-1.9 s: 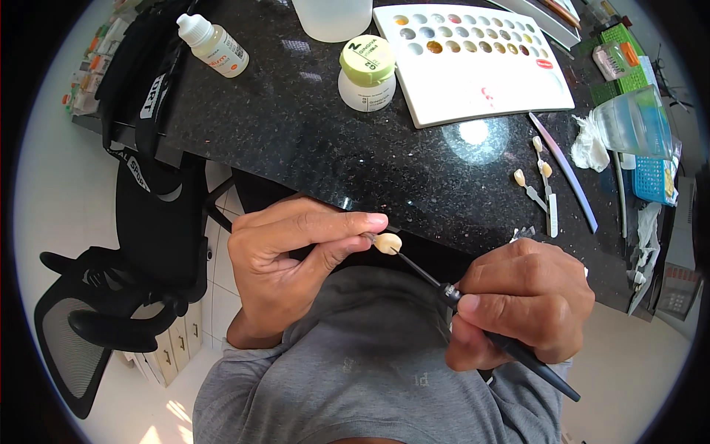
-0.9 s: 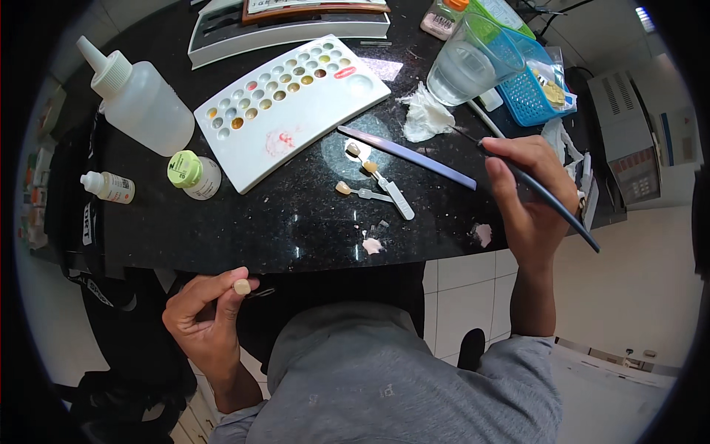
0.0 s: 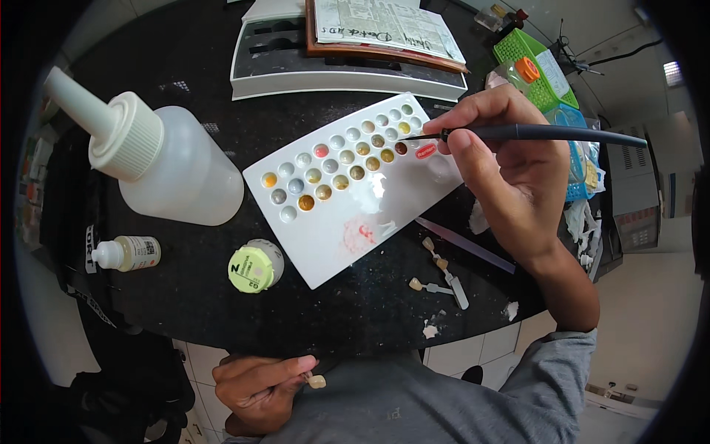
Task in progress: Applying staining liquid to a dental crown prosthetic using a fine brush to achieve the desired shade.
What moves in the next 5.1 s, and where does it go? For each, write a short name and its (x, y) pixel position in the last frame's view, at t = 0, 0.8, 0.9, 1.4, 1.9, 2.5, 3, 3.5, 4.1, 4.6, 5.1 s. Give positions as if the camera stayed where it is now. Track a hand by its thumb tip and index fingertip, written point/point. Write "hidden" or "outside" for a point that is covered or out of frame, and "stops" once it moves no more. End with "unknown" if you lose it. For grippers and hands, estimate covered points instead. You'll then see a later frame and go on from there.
fine brush with dark handle: (527, 132) (524, 140) (520, 138) (526, 149) (504, 377) (430, 395) (424, 396) stops
dental crown clamped in metal forceps: (316, 382) (322, 388) (322, 388) (324, 395) (340, 355) stops
left hand: (309, 366)/(305, 354) (305, 368)/(306, 359) (303, 367)/(306, 359) (310, 375)/(309, 367) (316, 352)/(316, 334) (314, 358)/(310, 341) (316, 360)/(311, 348) stops
right hand: (460, 136)/(453, 126) (448, 145)/(453, 138) (447, 144)/(452, 137) (455, 153)/(457, 143) (514, 410)/(513, 363) (391, 385)/(412, 390) (384, 389)/(406, 390) unknown

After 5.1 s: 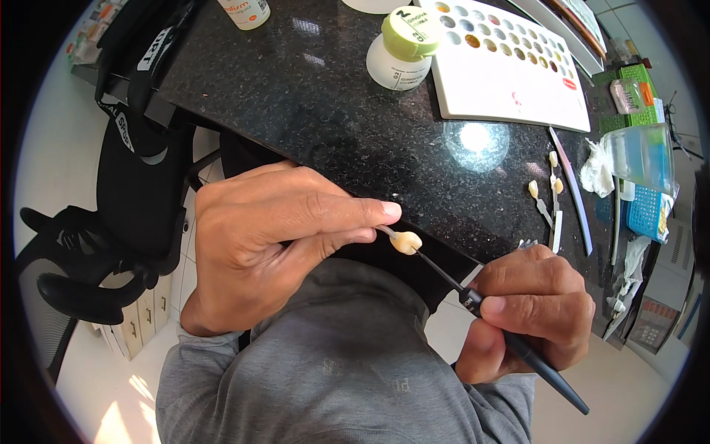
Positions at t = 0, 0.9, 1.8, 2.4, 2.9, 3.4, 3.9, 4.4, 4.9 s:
fine brush with dark handle: (501, 329) (503, 330) (502, 328) (501, 329) (496, 328) (578, 320) (497, 338) stops
dental crown clamped in metal forceps: (406, 242) hidden (405, 242) (404, 243) (404, 243) (394, 234) (389, 231) (392, 238) (393, 238)
right hand: (438, 312)/(491, 307) (467, 325)/(506, 305) (467, 321)/(498, 304) (464, 324)/(499, 305) (459, 324)/(494, 302) (557, 385)/(582, 312) (466, 306)/(498, 301) (457, 307)/(485, 308) (456, 309)/(488, 304)

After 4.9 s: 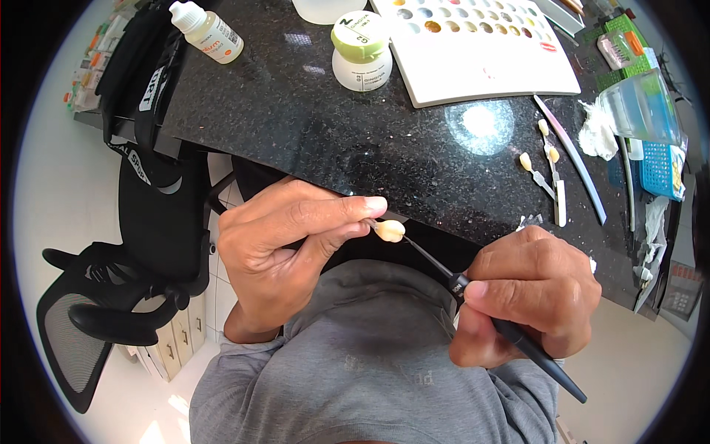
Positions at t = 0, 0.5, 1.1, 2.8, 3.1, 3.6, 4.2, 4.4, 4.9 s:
fine brush with dark handle: (494, 319) (492, 316) (504, 313) (544, 308) (533, 310) (528, 304) stops
dental crown clamped in metal forceps: (389, 231) (388, 231) (388, 230) (412, 227) (412, 235) stops
left hand: (366, 220)/(368, 197) (365, 221)/(367, 198) (368, 222)/(369, 197) (407, 240)/(404, 216) (408, 246)/(404, 222) unknown
right hand: (457, 294)/(483, 285) (456, 291)/(480, 286) (472, 296)/(495, 288) (504, 291)/(537, 267) (488, 292)/(526, 269) (482, 291)/(523, 264) (482, 294)/(520, 263) stops

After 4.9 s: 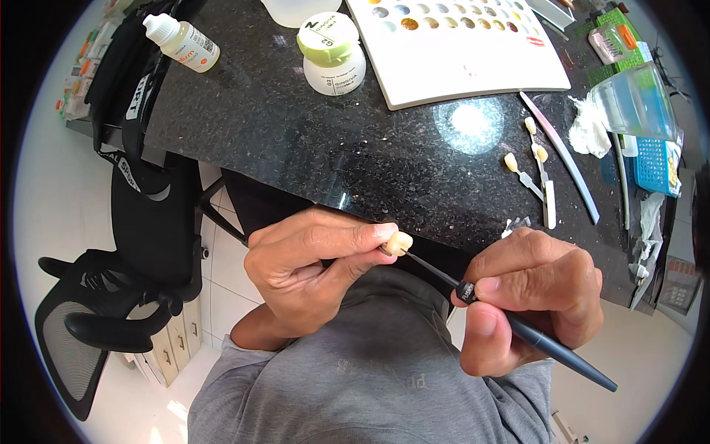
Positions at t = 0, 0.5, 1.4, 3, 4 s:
fine brush with dark handle: (509, 319) (509, 320) (630, 236) (607, 120) (538, 300)
dental crown clamped in metal forceps: (398, 244) (397, 244) (359, 229) (356, 289) (388, 229)
left hand: (390, 254)/(388, 229) (390, 254)/(387, 228) (368, 240)/(358, 227) (357, 266)/(339, 258) (370, 245)/(369, 214)
right hand: (460, 310)/(502, 277) (468, 308)/(502, 281) (608, 190)/(614, 171) (544, 73)/(558, 60) (486, 312)/(517, 273)

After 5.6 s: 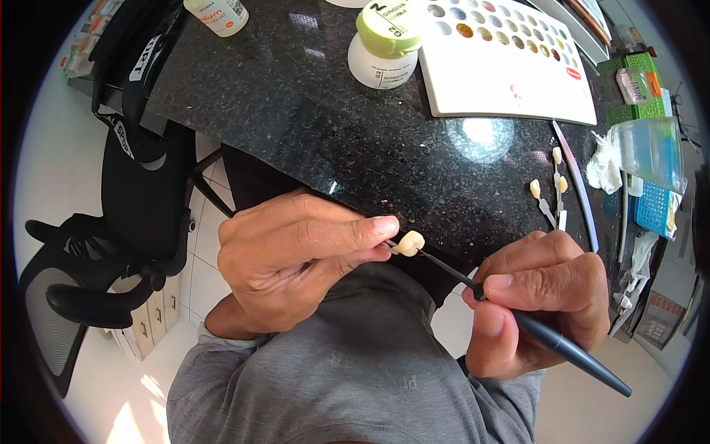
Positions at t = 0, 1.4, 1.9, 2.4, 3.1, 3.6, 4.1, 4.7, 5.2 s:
fine brush with dark handle: hidden (522, 328) (516, 325) (513, 325) (513, 328) (514, 330) (555, 321) (535, 323) (523, 330)
dental crown clamped in metal forceps: (409, 243) (402, 237) (405, 234) (404, 236) (405, 238) (404, 237) (389, 227) (397, 223) (401, 229)
left hand: (391, 249)/(389, 221) (391, 248)/(383, 222) (391, 246)/(383, 221) (388, 250)/(382, 220) (382, 252)/(384, 220) (381, 249)/(384, 216) (383, 245)/(374, 219) (384, 235)/(379, 214) (385, 238)/(382, 217)

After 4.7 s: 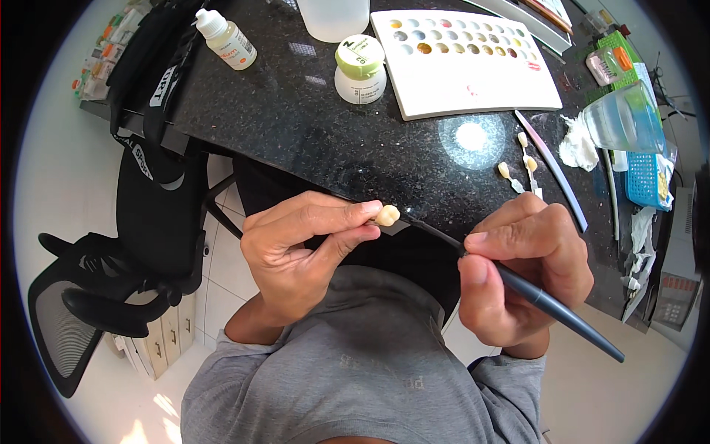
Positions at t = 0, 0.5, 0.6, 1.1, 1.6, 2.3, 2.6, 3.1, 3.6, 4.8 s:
fine brush with dark handle: (514, 282) (500, 285) (501, 285) (500, 286) (506, 293) (628, 269) (569, 257) (592, 313) (504, 354) (515, 353)
dental crown clamped in metal forceps: (387, 215) (390, 220) (392, 220) (392, 220) (393, 219) (390, 249) (409, 278) (413, 281) (451, 299) (496, 308)
bunch of tooth shade guide tabs: (524, 172) (524, 172) (524, 172) (524, 172) (524, 172) (524, 172) (524, 172) (569, 264) (507, 341) (516, 329)
left hand: (378, 227)/(371, 207) (379, 230)/(373, 210) (379, 229)/(373, 210) (380, 229)/(373, 210) (382, 233)/(379, 209) (390, 262)/(389, 243) (404, 280)/(409, 266) (407, 286)/(414, 272) (445, 313)/(448, 302) (489, 322)/(490, 315)
right hand: (470, 252)/(489, 245) (447, 260)/(474, 241) (445, 261)/(472, 242) (445, 259)/(474, 239) (453, 279)/(481, 256) (602, 209)/(607, 197) (559, 208)/(572, 197) (578, 255)/(591, 249) (493, 342)/(498, 332) (506, 334)/(506, 327)

